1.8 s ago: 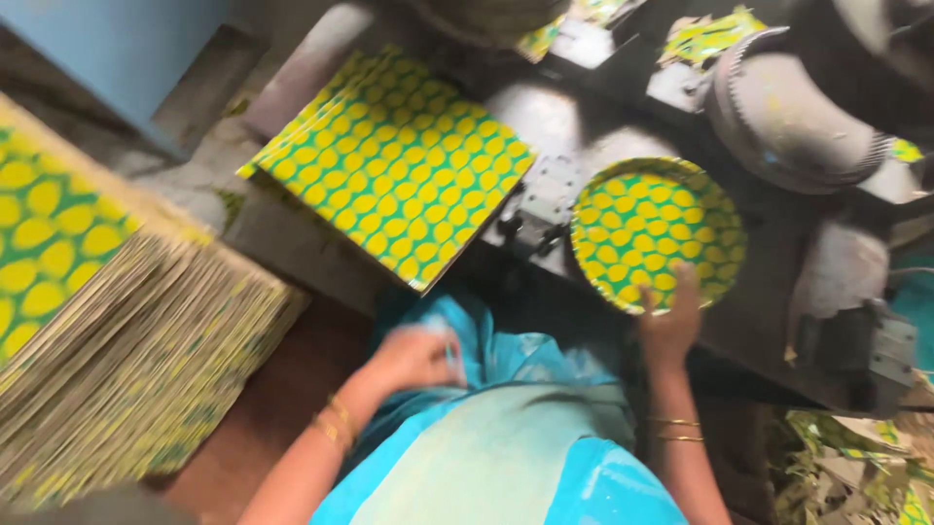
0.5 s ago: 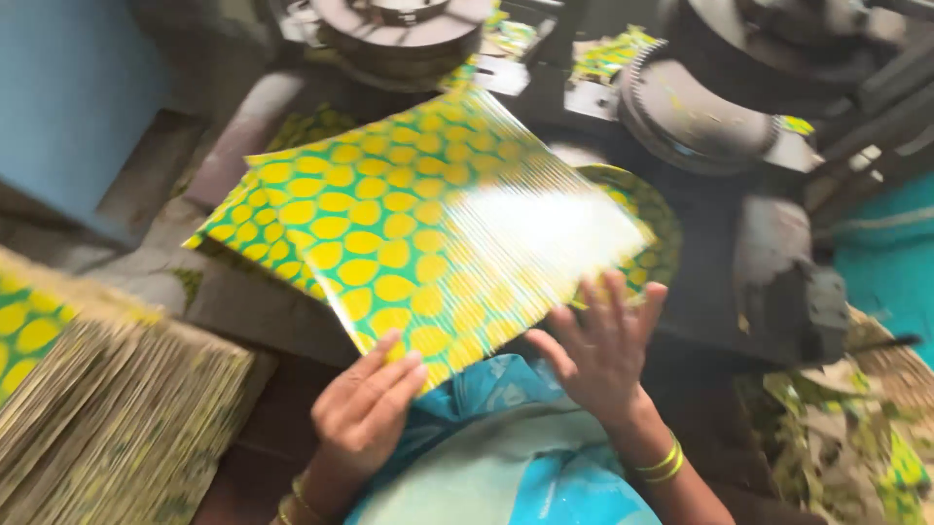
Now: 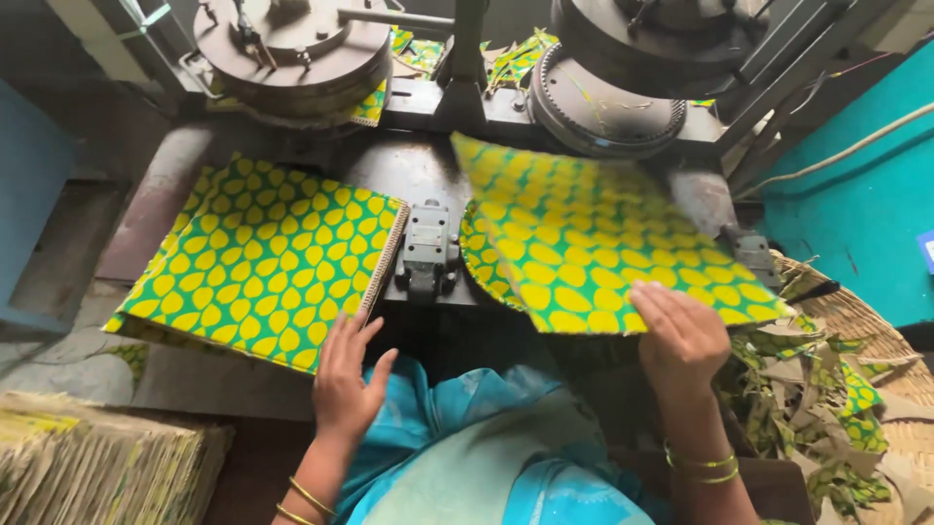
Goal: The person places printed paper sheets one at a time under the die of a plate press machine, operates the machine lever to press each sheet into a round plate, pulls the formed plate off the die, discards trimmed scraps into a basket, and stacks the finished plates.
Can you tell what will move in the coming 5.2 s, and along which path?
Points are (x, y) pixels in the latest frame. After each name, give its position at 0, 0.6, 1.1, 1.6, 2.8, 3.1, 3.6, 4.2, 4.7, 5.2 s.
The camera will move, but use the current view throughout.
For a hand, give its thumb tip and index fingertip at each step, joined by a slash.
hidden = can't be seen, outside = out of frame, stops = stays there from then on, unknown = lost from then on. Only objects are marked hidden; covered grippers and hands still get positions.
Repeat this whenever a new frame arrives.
leaf-printed paper sheet: (606, 241) (629, 117) (626, 110) (614, 104) (622, 113) stops
black-handled machine lever: (811, 292) (811, 292) (811, 292) (811, 292) (811, 292) (812, 289) (797, 297) (804, 315) stops
left hand: (397, 356)/(379, 327) (385, 392)/(385, 383) (385, 387)/(387, 378) (386, 384)/(388, 376) (389, 383)/(391, 374) (387, 390)/(387, 384) (387, 392)/(387, 388) (379, 393)/(376, 377) stops
right hand: (652, 301)/(633, 286) (628, 181)/(614, 155) (562, 155)/(568, 130) (556, 146)/(555, 120) (703, 207)/(733, 193) (811, 273)/(827, 278) (800, 288)/(809, 288) (806, 301)/(824, 309) stops

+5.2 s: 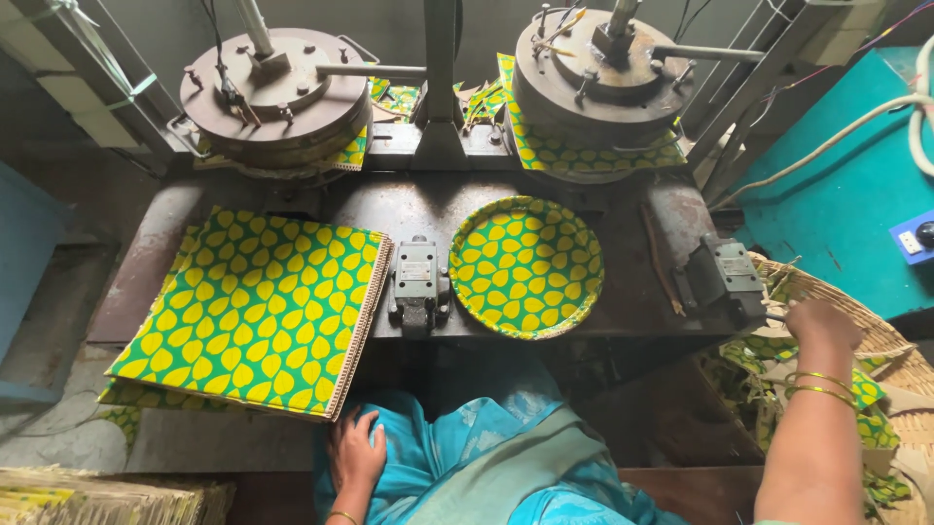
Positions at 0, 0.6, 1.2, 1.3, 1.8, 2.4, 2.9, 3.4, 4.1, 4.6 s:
black-handled machine lever: (791, 319) (790, 318) (793, 318) (792, 319) (791, 319) (814, 298) stops
triangular paper scrap: hidden hidden hidden hidden hidden (671, 145) (680, 190) (563, 243) (593, 268) (528, 288)
left hand: (381, 427)/(375, 412) (382, 428)/(375, 413) (382, 428)/(374, 411) (382, 427)/(374, 411) (384, 427)/(376, 412) (380, 424)/(376, 410) (384, 422)/(382, 409) (385, 418)/(384, 405) (392, 422)/(388, 407) (397, 434)/(393, 420)
right hand: (792, 302)/(809, 312) (794, 307)/(809, 313) (795, 303)/(812, 314) (796, 304)/(812, 315) (797, 308)/(809, 315) (730, 189)/(734, 189) (679, 193)/(679, 194) (578, 260)/(586, 261) (592, 290)/(592, 279) (546, 311)/(549, 274)

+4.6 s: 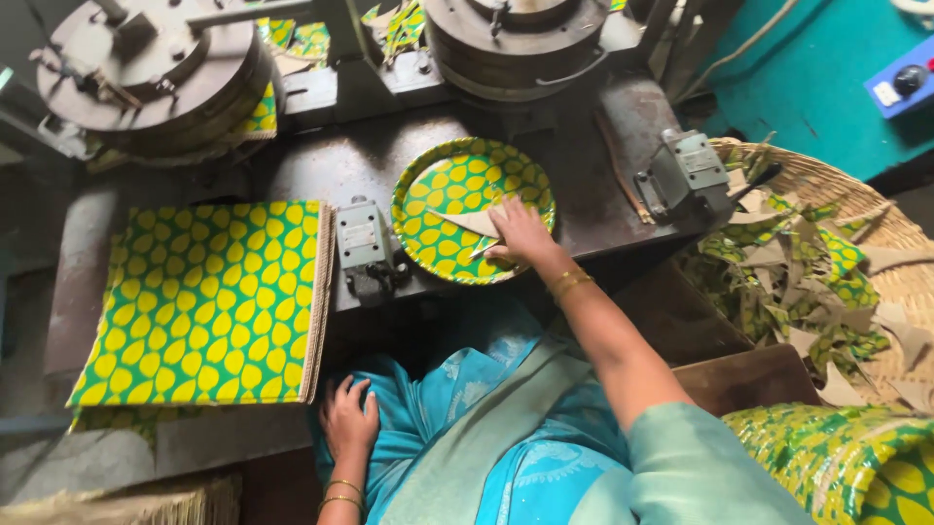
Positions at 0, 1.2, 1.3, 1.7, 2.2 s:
triangular paper scrap: (470, 222) (478, 275) (492, 246) (481, 217) outside
printed paper offcut: (486, 248) (488, 278) (486, 273) (491, 263) outside
right hand: (494, 241)/(490, 201) (498, 299)/(501, 274) (505, 268)/(497, 249) (484, 249)/(507, 216) (876, 197)/(931, 192)

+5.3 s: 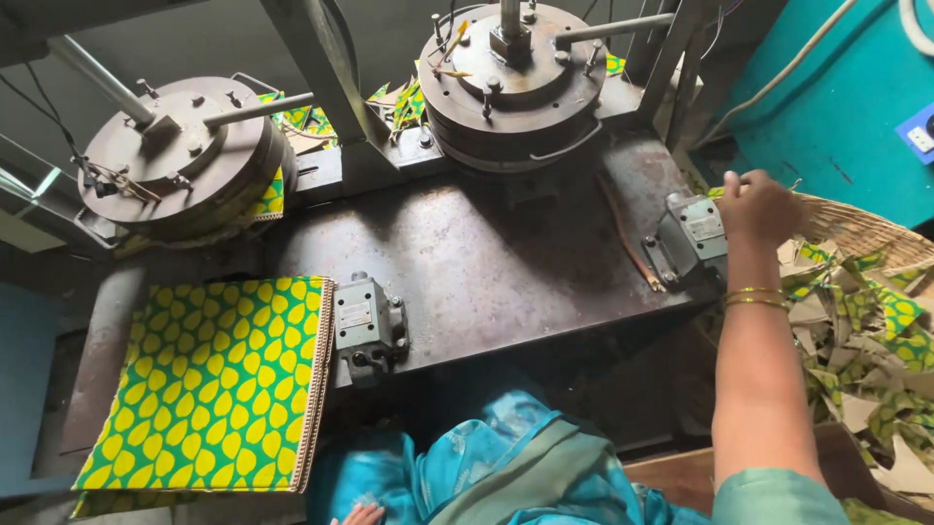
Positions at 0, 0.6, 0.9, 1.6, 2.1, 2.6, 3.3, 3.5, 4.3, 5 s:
green and yellow paper plate: hidden hidden hidden hidden (487, 110) (487, 110) (486, 106) (482, 110) (459, 285) (926, 496)
black-handled machine lever: (759, 219) (735, 221) (730, 217) (726, 215) (726, 213) (737, 236) (691, 260) stops
right hand: (739, 173)/(751, 182) (711, 185)/(720, 194) (709, 183)/(718, 192) (704, 182)/(715, 190) (701, 179)/(713, 183) (734, 196)/(739, 195) (464, 157)/(477, 141) (455, 171)/(470, 124) (453, 388)/(448, 349) outside/(795, 512)

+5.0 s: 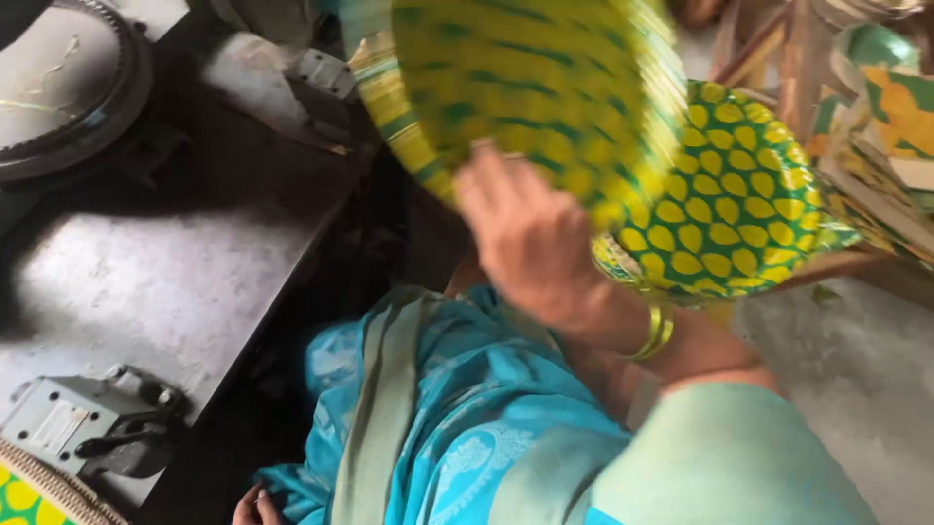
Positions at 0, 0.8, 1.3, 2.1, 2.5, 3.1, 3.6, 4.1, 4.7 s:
leaf-printed paper sheet: outside outside outside outside (151, 366) (63, 144) (46, 149) (75, 117) (79, 115)
left hand: (262, 478)/(261, 472) outside/(252, 522) outside outside outside (297, 523)/(292, 521) (296, 521)/(294, 518) stops
right hand: (478, 210)/(468, 177) (343, 326)/(314, 272) outside outside (177, 396)/(142, 414) (106, 193)/(73, 180) (51, 230)/(7, 225) (57, 237)/(9, 212) (46, 227)/(12, 203)

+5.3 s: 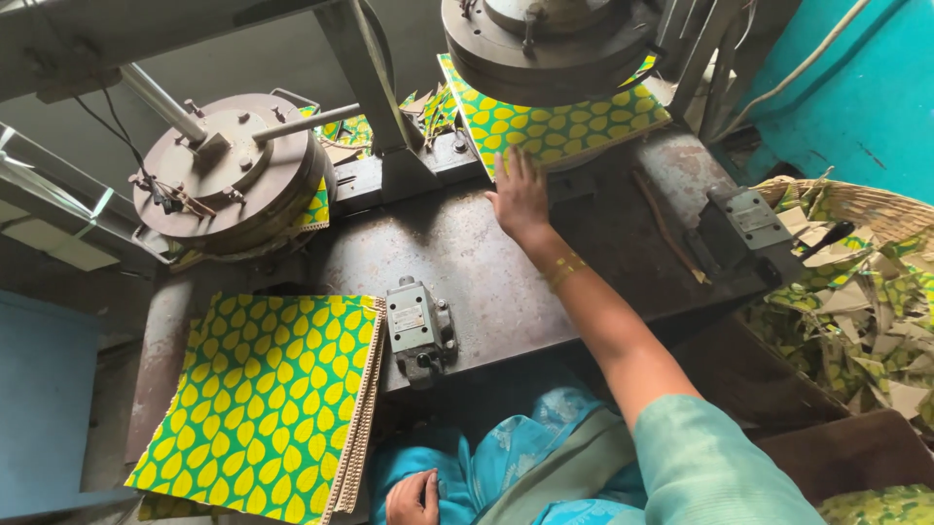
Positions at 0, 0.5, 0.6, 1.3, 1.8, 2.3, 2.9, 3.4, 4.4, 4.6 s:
leaf-printed paper sheet: (552, 124) (560, 142) stops
black-handled machine lever: (829, 238) (837, 233) (829, 237) (848, 285) (829, 278) (836, 283) (836, 283) (836, 283) (811, 262) (830, 264)
left hand: (434, 476)/(433, 471) (436, 480)/(435, 475) (435, 483)/(435, 478) (434, 498)/(433, 492) (429, 504)/(429, 500) (428, 503)/(428, 499) (428, 501)/(428, 497) (428, 504)/(429, 499) (395, 516)/(398, 510) outside
right hand: (490, 195)/(503, 153) (796, 195)/(811, 193) (812, 203)/(824, 206) (852, 266)/(857, 273) (842, 254)/(851, 266) (838, 253)/(857, 269) (842, 253)/(859, 269) (846, 256)/(859, 267) (813, 241)/(834, 245) (775, 227)/(796, 229)

